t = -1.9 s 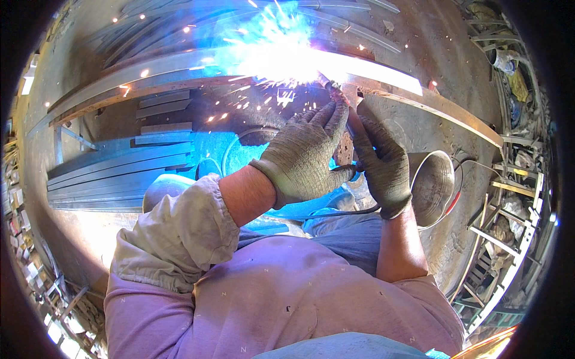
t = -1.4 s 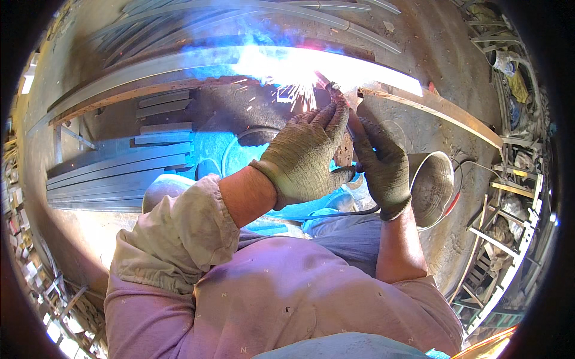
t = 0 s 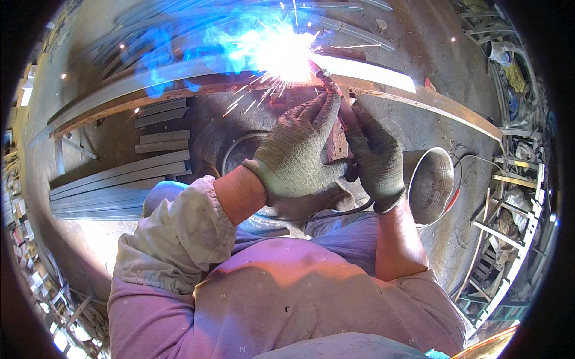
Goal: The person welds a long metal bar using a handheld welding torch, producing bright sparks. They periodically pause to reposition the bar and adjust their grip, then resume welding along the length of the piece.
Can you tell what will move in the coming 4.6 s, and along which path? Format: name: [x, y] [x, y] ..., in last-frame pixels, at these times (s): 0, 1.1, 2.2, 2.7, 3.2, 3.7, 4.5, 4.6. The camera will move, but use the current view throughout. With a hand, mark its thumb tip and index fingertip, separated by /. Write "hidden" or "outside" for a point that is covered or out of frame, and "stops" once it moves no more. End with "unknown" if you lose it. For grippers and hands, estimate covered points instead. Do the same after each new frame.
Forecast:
welding torch with red handle: [342, 103] [368, 94] [355, 95] [347, 103] [345, 104] [352, 109] [302, 126] [298, 127]
long curved steel bar with welded joint: [214, 66] [208, 64] [208, 67] [209, 66] [209, 66] [207, 64] [192, 57] [188, 54]
left hand: [343, 164]/[330, 85] [194, 67]/[195, 52] [197, 70]/[192, 54] [199, 68]/[185, 47] [203, 67]/[184, 43] [195, 63]/[175, 42] [173, 59]/[142, 56] [160, 63]/[139, 68]
right hand: [348, 125]/[347, 112] [371, 118]/[370, 105] [362, 120]/[361, 105] [356, 123]/[354, 119] [354, 124]/[351, 113] [360, 130]/[354, 123] [306, 145]/[299, 119] [301, 150]/[291, 114]

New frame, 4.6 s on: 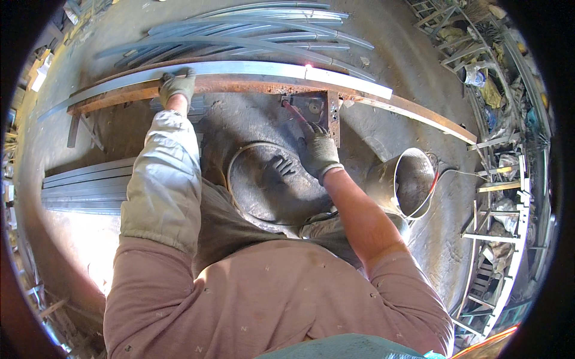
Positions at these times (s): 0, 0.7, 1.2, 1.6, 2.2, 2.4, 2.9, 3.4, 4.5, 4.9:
long curved steel bar with welded joint: [214, 68] [201, 72] [171, 76] [164, 63] [166, 66] [178, 59] [156, 39] [156, 34] [233, 39] [236, 33]
left hand: [192, 69]/[170, 71] [189, 70]/[190, 80] [155, 64]/[163, 65] [171, 41]/[184, 39] [200, 36]/[207, 37] [228, 31]/[234, 32] [262, 31]/[268, 30] [262, 34]/[268, 30] [185, 25]/[199, 36] [160, 42]/[164, 33]
right hand: [302, 139]/[296, 109] [398, 91]/[394, 97] [422, 108]/[418, 120] [461, 146]/[456, 136] [480, 184]/[491, 171] [486, 174]/[486, 165] [459, 156]/[457, 149] [456, 154]/[452, 148] [460, 116]/[453, 114] [390, 61]/[387, 77]

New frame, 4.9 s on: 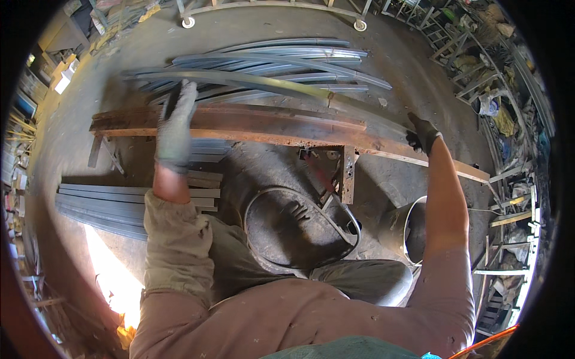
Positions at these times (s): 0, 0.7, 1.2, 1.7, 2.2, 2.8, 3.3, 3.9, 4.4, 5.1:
long curved steel bar with welded joint: [261, 83] [228, 88] hidden hidden hidden hidden hidden hidden hidden hidden
long curved galvanized steel tube: hidden hidden [109, 237] [125, 233] [122, 235] [118, 243] [115, 228] [134, 211] [151, 216] [183, 146]
left hand: [185, 92]/[189, 79] [181, 106]/[176, 94] [195, 231]/[193, 236] [207, 237]/[205, 240] [209, 240]/[206, 248] [197, 263]/[192, 268] [166, 245]/[168, 242] [140, 240]/[150, 226] [120, 230]/[136, 208] [155, 149]/[164, 149]
right hand: [410, 109]/[407, 125] [415, 129]/[406, 120] [423, 183]/[416, 173] [395, 187]/[389, 180] [391, 195]/[387, 190] [388, 192]/[382, 183] [275, 244]/[256, 220] [245, 227]/[237, 203] [411, 205]/[402, 185] [440, 247]/[436, 231]

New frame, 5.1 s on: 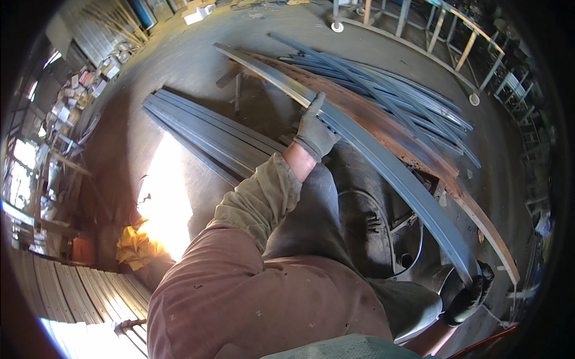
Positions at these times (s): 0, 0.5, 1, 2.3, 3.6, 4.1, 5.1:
long curved galvanized steel tube: [325, 111] [368, 127] [345, 111] [337, 93] [330, 87] stops
short rectangular steel tube: hidden hidden hidden hidden [298, 156] [327, 139] [439, 196]
left hand: [319, 95]/[325, 100] [346, 107]/[349, 114] [350, 111]/[352, 123] [365, 105]/[357, 115] [322, 170]/[320, 167] [331, 129]/[325, 127] [394, 233]/[417, 184]
right hand: [480, 278]/[481, 265] [452, 224]/[456, 213] [383, 147]/[391, 140] [430, 247]/[433, 240] [371, 244]/[376, 233] [376, 238]/[380, 223] [409, 207]/[410, 197]

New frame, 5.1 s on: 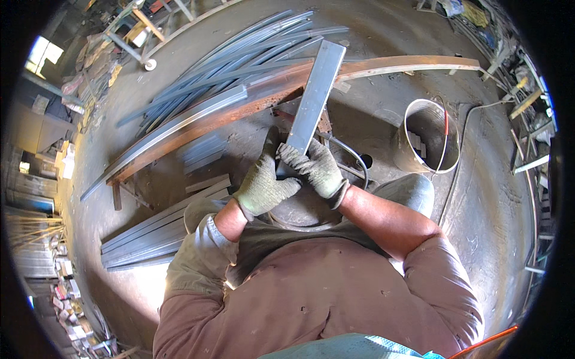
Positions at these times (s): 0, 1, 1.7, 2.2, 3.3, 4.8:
short rectangular steel tube: [312, 103] [297, 125] [329, 124] [323, 113] [292, 97] [311, 101]
left hand: [299, 181]/[273, 126] [278, 179]/[288, 166] [290, 176]/[283, 139] [291, 163]/[272, 123] [272, 151]/[248, 128] [304, 171]/[279, 123]
right hand: [279, 155]/[278, 142] [417, 55]/[418, 57] [397, 57]/[385, 55] [313, 109]/[299, 98] [318, 109]/[306, 96] [310, 97]/[296, 96]

